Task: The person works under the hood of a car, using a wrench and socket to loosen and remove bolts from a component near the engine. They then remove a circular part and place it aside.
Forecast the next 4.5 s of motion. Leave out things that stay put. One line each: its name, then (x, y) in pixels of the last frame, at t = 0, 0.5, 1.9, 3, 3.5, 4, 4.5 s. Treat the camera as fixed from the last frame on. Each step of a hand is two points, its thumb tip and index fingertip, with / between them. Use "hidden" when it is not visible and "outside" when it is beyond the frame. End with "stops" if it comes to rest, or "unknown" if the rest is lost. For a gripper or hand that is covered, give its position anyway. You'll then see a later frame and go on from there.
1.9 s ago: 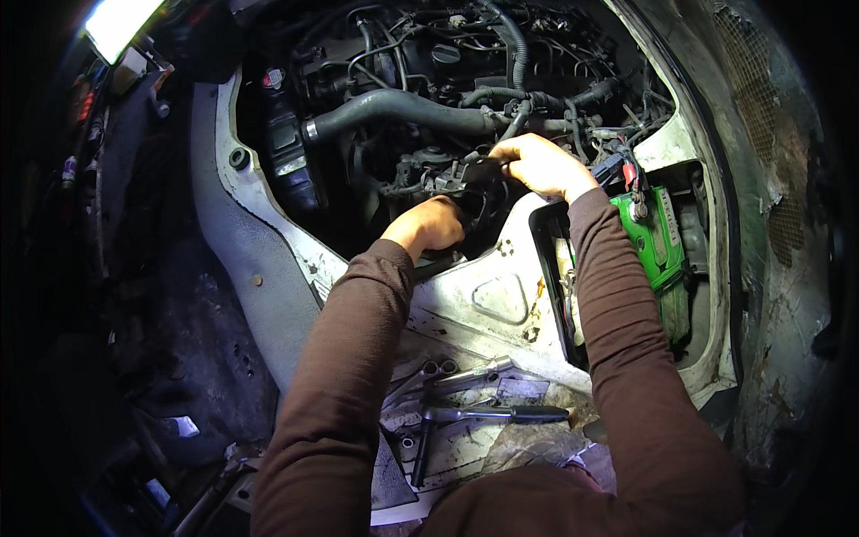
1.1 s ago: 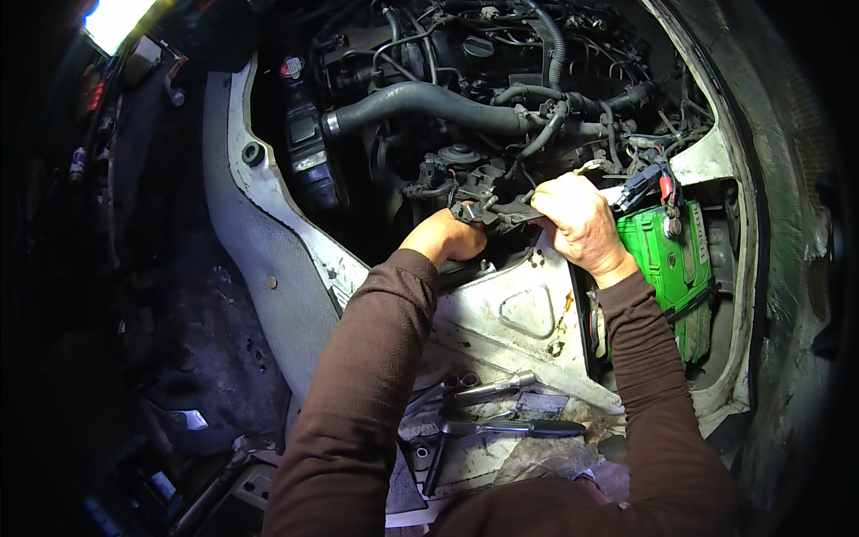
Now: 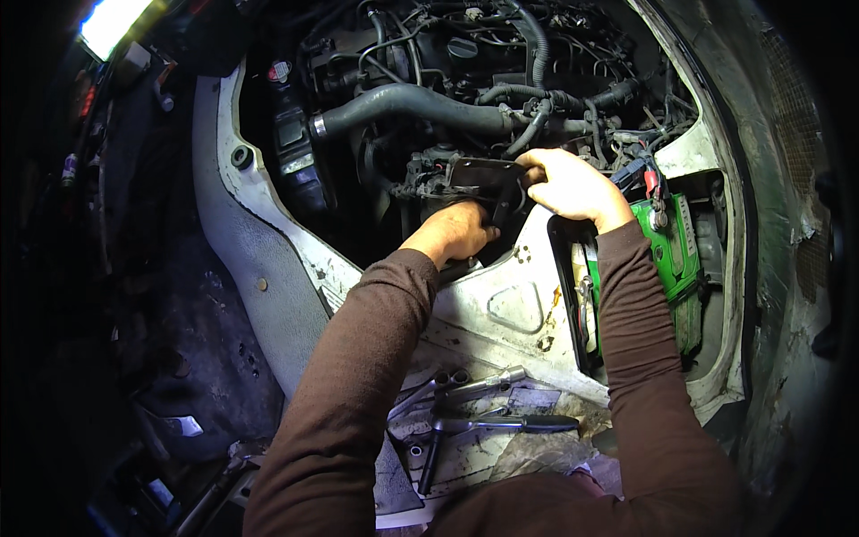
dark metal mounting bracket assembly: (486, 177) (488, 167) (475, 160) (461, 219) (468, 249) stops
left hand: (498, 235)/(485, 226) (496, 224)/(491, 207) (493, 217)/(490, 208) (454, 241)/(426, 232) (437, 244)/(445, 220) (438, 253)/(445, 219) (441, 260)/(450, 219)
right hand: (531, 191)/(523, 167) (513, 198)/(525, 196) (507, 190)/(523, 180) (495, 234)/(498, 227) (515, 210)/(500, 200) (501, 231)/(493, 220) (503, 244)/(494, 232)

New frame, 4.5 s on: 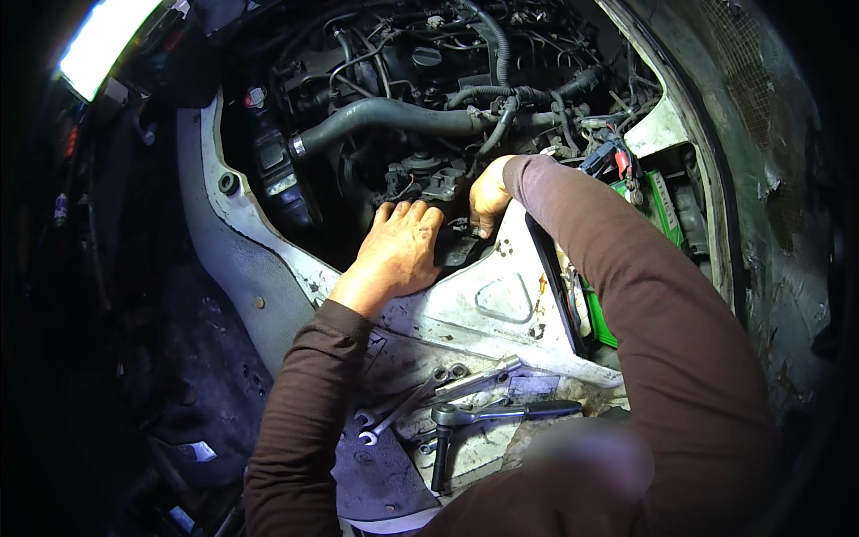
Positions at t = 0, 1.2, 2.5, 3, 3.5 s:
dark metal mounting bracket assembly: (454, 248) (456, 193) (445, 186) (442, 178) (440, 181)
left hand: (428, 263)/(432, 223) (444, 223)/(433, 224) (457, 232)/(458, 218) stops
right hand: (487, 241)/(478, 230) (484, 220)/(478, 203) (489, 221)/(486, 206) (488, 227)/(485, 214) (494, 225)/(490, 217)

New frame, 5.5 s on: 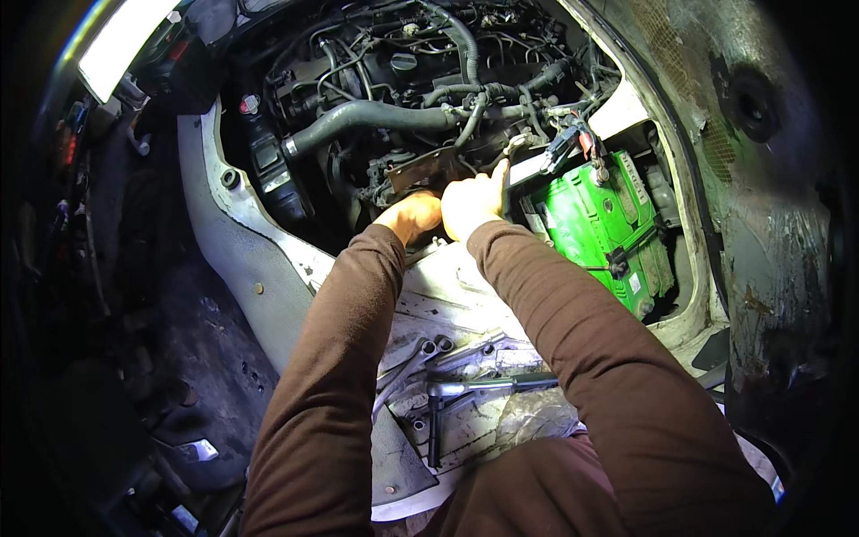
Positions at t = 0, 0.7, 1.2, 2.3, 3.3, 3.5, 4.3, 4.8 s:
dark metal mounting bracket assembly: (423, 172) (414, 172) (421, 170) (420, 173) (416, 171) (414, 171) (437, 212) (438, 232)
left hand: (448, 212)/(443, 215) (443, 203)/(446, 210) (447, 189)/(454, 195) (456, 213)/(452, 202) (461, 208)/(441, 195) (455, 210)/(444, 195) (424, 228)/(420, 191) (420, 227)/(421, 213)
right hand: (457, 201)/(461, 201) (456, 196)/(459, 202) (455, 197)/(460, 202) (452, 190)/(463, 180) (443, 173)/(452, 163) (438, 176)/(450, 166) (450, 210)/(458, 213) (470, 173)/(462, 171)

